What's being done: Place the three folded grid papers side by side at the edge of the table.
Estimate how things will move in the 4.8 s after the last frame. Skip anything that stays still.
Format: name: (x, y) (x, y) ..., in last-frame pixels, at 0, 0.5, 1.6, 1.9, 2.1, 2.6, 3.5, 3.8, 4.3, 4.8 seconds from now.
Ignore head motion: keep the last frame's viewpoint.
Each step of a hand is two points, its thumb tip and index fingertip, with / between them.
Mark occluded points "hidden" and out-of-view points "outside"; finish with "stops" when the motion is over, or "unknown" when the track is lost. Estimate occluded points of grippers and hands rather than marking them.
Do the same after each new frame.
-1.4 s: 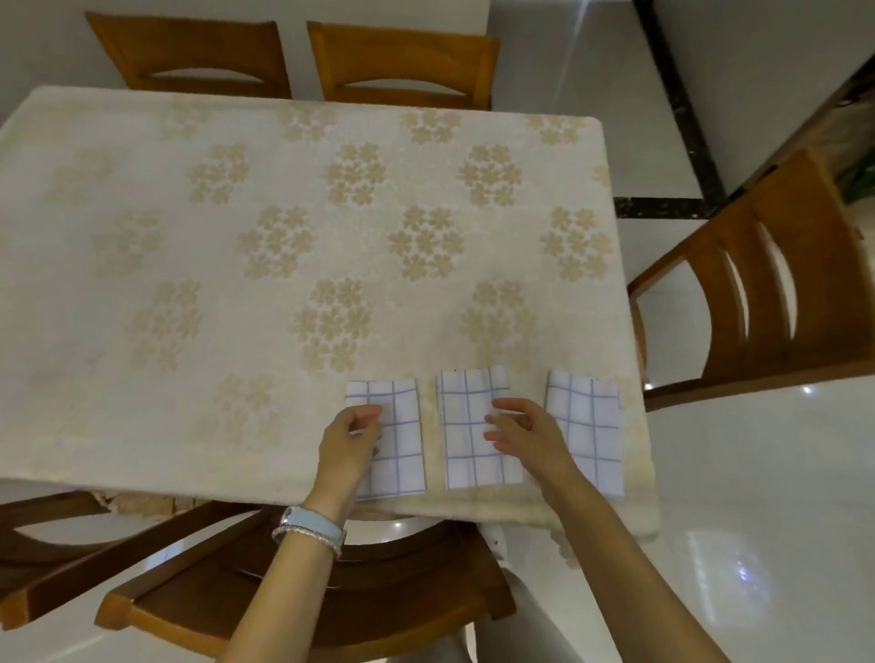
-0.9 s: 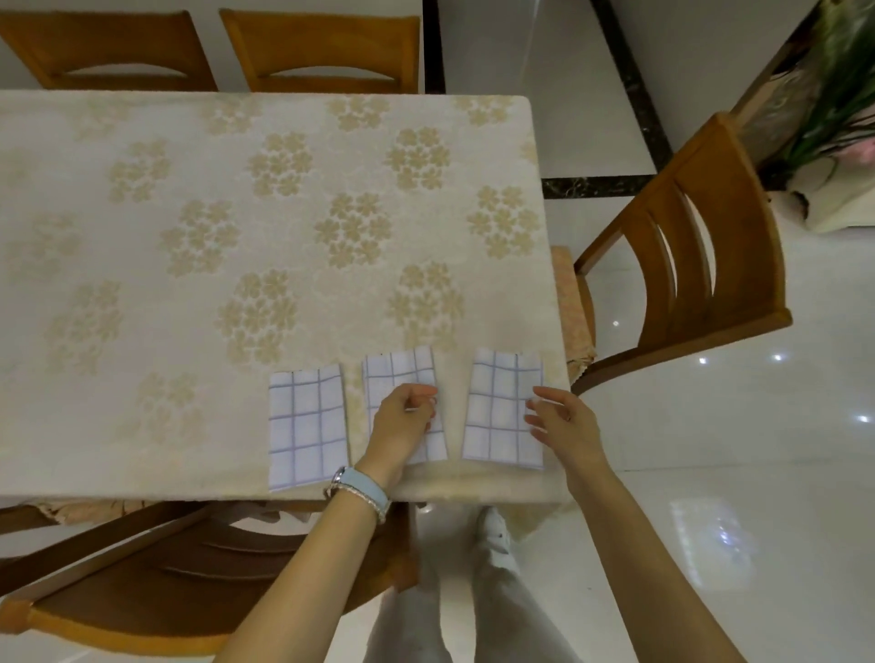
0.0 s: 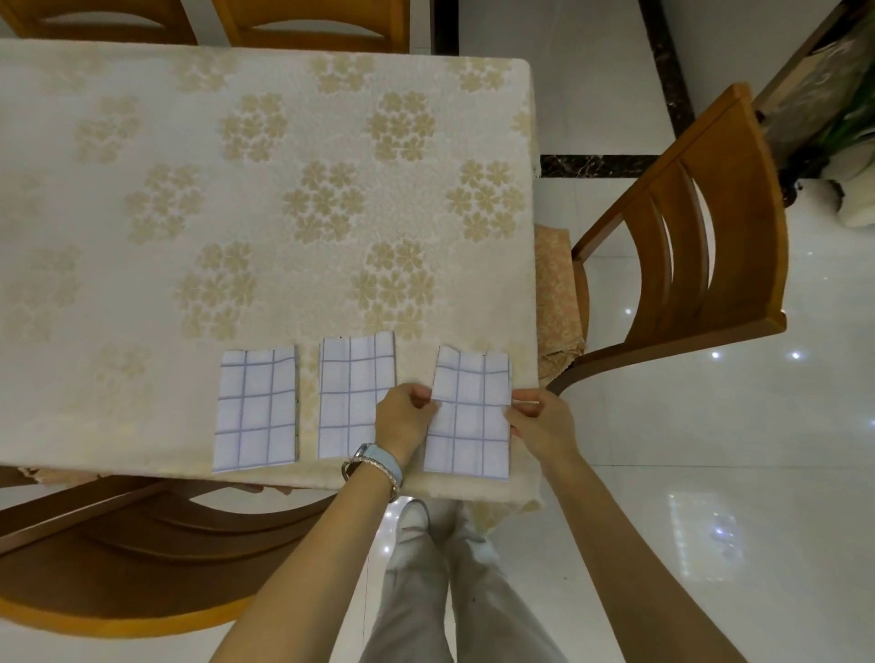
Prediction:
folded white grid paper: (469, 411) (486, 429) (474, 425) stops
folded white grid paper: (357, 395) (357, 395) (357, 395) (357, 395) (355, 395) (377, 419) (386, 422) stops
left hand: (438, 400)/(433, 396) (450, 420)/(448, 428) (328, 399)/(323, 389) (309, 402)/(301, 392) (309, 392)/(307, 384) (337, 412)/(341, 414) (413, 398)/(417, 393) (440, 396)/(434, 394) (441, 401)/(435, 406) (385, 387)/(385, 384)
right hand: (504, 410)/(511, 397) (520, 422)/(526, 409) (452, 387)/(458, 373) (399, 393)/(404, 378) (388, 388)/(394, 375) (413, 410)/(418, 399) (526, 414)/(539, 400) (524, 424)/(537, 411) (521, 427)/(528, 409) (520, 404)/(530, 387)

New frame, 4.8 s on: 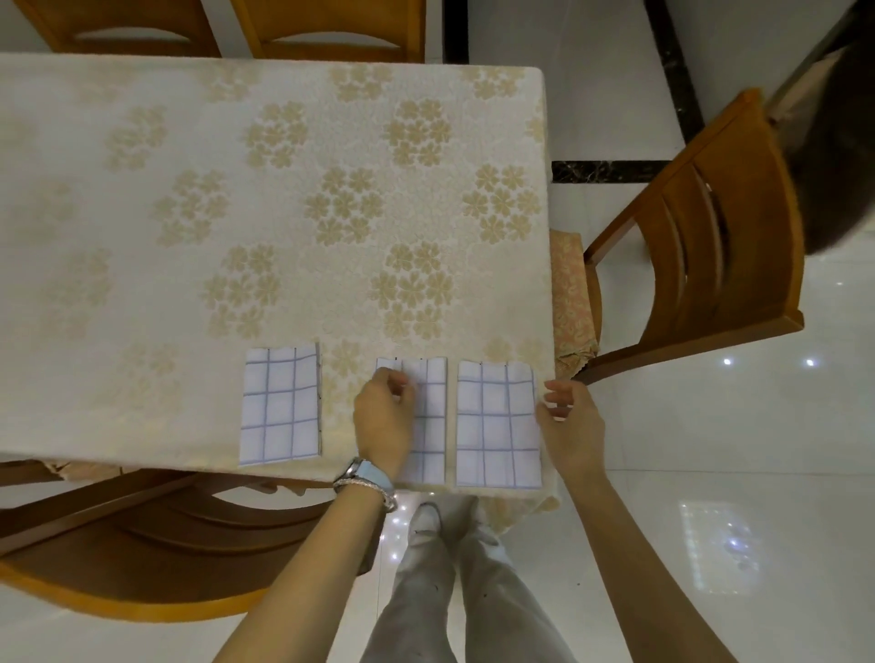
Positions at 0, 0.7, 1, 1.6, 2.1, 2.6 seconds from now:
folded white grid paper: (280, 403) (280, 403) (280, 406) (326, 419) (323, 418) (314, 419)
left hand: (405, 383)/(405, 380) (227, 410)/(225, 399) (231, 400)/(234, 399) (283, 407)/(287, 411) (277, 409)/(279, 411) (382, 435)/(379, 388)
right hand: (538, 400)/(548, 384) (318, 405)/(326, 388) (305, 403)/(314, 396) (358, 412)/(363, 410) (391, 406)/(391, 391) (468, 425)/(478, 387)

